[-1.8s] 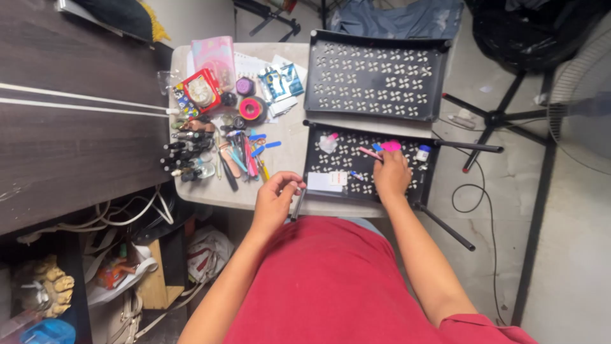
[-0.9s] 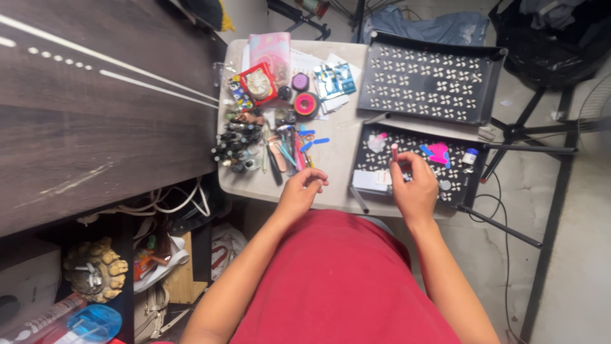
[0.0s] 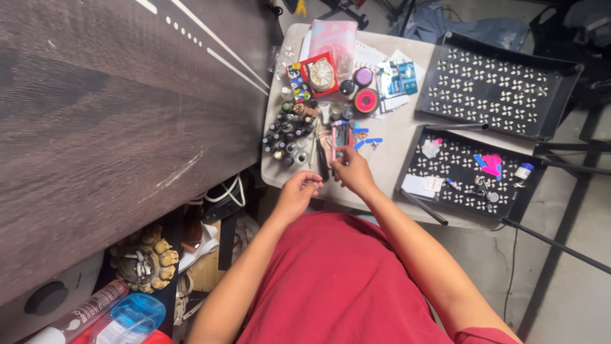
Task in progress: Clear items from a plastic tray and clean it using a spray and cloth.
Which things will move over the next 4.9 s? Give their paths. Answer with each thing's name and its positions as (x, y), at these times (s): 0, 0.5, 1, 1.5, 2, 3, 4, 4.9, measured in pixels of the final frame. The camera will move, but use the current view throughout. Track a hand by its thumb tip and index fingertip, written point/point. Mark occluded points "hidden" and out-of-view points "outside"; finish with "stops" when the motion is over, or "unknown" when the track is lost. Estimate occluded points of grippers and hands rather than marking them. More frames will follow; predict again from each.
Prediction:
small clear bottle with pink cap: (432, 148) (432, 148) (432, 148) (432, 148) (430, 145) hidden (329, 136) hidden
left hand: (316, 184)/(321, 180) (321, 180)/(327, 176) (389, 180)/(392, 175) (432, 159)/(432, 149) (425, 145)/(428, 144) (433, 152)/(430, 153) (334, 143)/(332, 128) (428, 170)/(429, 156)
right hand: (333, 162)/(335, 152) (346, 166)/(348, 154) (464, 184)/(462, 173) (512, 189)/(510, 185) (499, 201)/(497, 197) (482, 210)/(482, 205) (444, 222)/(444, 215) (511, 179)/(511, 179)

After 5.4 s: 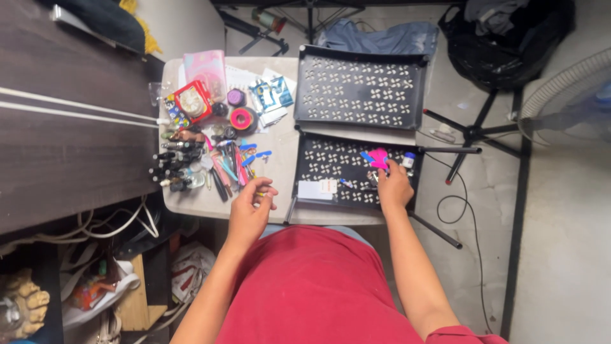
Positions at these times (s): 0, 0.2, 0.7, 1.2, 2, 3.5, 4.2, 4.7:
small pink nail file: hidden hidden (373, 165) (324, 168) (218, 172) (213, 153) stops
left hand: (270, 194)/(270, 182) (267, 198)/(268, 187) (264, 202)/(264, 189) (239, 204)/(241, 193) (186, 196)/(189, 186) (255, 187)/(262, 176) (294, 186)/(298, 178) (298, 187)/(302, 180)
right hand: (380, 171)/(388, 162) (382, 170)/(387, 163) (367, 171)/(373, 171) (321, 180)/(327, 175) (211, 183)/(212, 173) (353, 180)/(355, 173) (375, 160)/(380, 154) (371, 159)/(374, 157)

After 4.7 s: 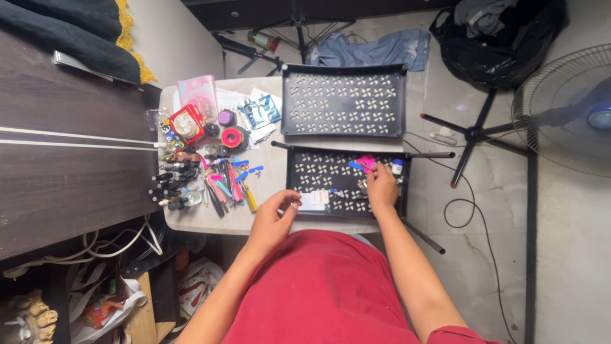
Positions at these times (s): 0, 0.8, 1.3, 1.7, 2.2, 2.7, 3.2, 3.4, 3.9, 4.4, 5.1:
small pink and blue nail file: (368, 166) (303, 190) (245, 196) (223, 177) stops
small dark pink nail file: hidden (387, 165) (387, 165) (387, 165) (387, 165) (387, 165) (387, 165) (387, 165) (387, 169) (386, 172) (293, 187)
left hand: (295, 205)/(298, 198) (279, 214)/(284, 194) (238, 215)/(250, 205) (226, 192)/(234, 182) (217, 190)/(219, 173) (230, 198)/(237, 189) (276, 196)/(283, 190) (288, 196)/(296, 190) (292, 200)/(298, 193) (297, 196)/(304, 191) (284, 202)/(290, 190)
right hand: (369, 172)/(372, 170) (301, 203)/(306, 195) (238, 216)/(243, 208) (214, 226)/(217, 217) (211, 226)/(214, 215) (271, 194)/(273, 186) (381, 187)/(388, 181) (388, 181)/(395, 175) (384, 175)/(390, 172) (388, 176)/(389, 175) (294, 196)/(297, 194)

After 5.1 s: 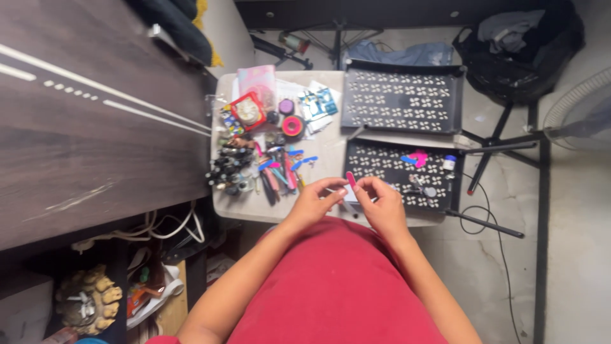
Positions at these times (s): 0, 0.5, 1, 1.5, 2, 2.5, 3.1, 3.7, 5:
small dark pink nail file: (351, 181) (302, 182) (266, 165) (268, 159) (268, 159) (268, 159) (268, 159) (268, 159) hidden
small two-sided pink and blue nail file: hidden hidden hidden hidden hidden (423, 161) (421, 161) (411, 171) (284, 169)
left hand: (344, 194)/(347, 183) (298, 187)/(303, 184) (267, 175)/(272, 171) (280, 191)/(288, 188) (326, 188)/(331, 182) (354, 182)/(357, 175) (351, 183)/(354, 177) (345, 187)/(347, 172) (273, 162)/(281, 161)
right hand: (356, 188)/(358, 186) (299, 192)/(304, 186) (288, 201)/(291, 192) (315, 193)/(317, 184) (423, 178)/(425, 177) (426, 168)/(430, 165) (420, 166)/(424, 167) (412, 177)/(417, 176) (289, 188)/(291, 178)

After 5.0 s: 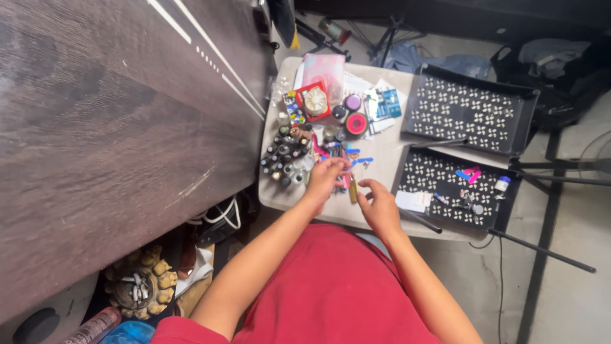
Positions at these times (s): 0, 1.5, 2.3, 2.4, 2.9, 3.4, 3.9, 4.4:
small blue nail file: (463, 175) (463, 175) (466, 185) (459, 186) (439, 184) (364, 182) (348, 153) hidden
left hand: (339, 164)/(348, 164) (433, 194)/(437, 190) (410, 196)/(414, 192) (408, 195)/(412, 191) (378, 194)/(382, 190) (336, 192)/(342, 188) (307, 191)/(313, 189) (336, 187)/(342, 184)
right hand: (358, 194)/(361, 184) (482, 189)/(488, 185) (470, 188)/(473, 189) (467, 191)/(471, 191) (457, 198)/(456, 191) (374, 196)/(371, 187) (345, 175)/(346, 162) (386, 195)/(385, 185)

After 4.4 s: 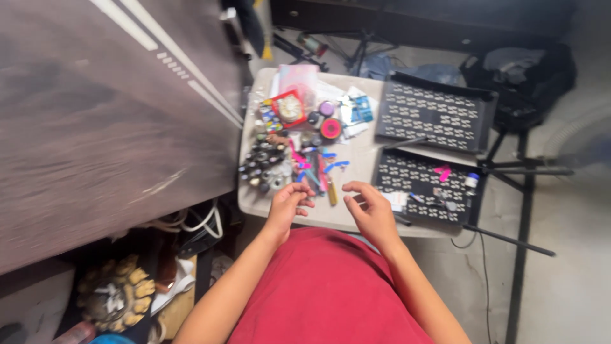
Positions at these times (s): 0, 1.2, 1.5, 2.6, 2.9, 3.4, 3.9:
small blue and pink nail file: (446, 174) (446, 181) (444, 179) (427, 192) (376, 191) (324, 175) (326, 178)
left hand: (303, 194)/(308, 191) (386, 199)/(390, 196) (384, 201)/(387, 197) (371, 202)/(376, 198) (340, 200)/(346, 196) (294, 205)/(298, 199) (309, 200)/(312, 192)
right hand: (346, 199)/(345, 189) (445, 185)/(447, 188) (441, 184)/(445, 186) (431, 201)/(432, 194) (384, 205)/(380, 196) (329, 191)/(325, 183) (331, 182)/(328, 171)

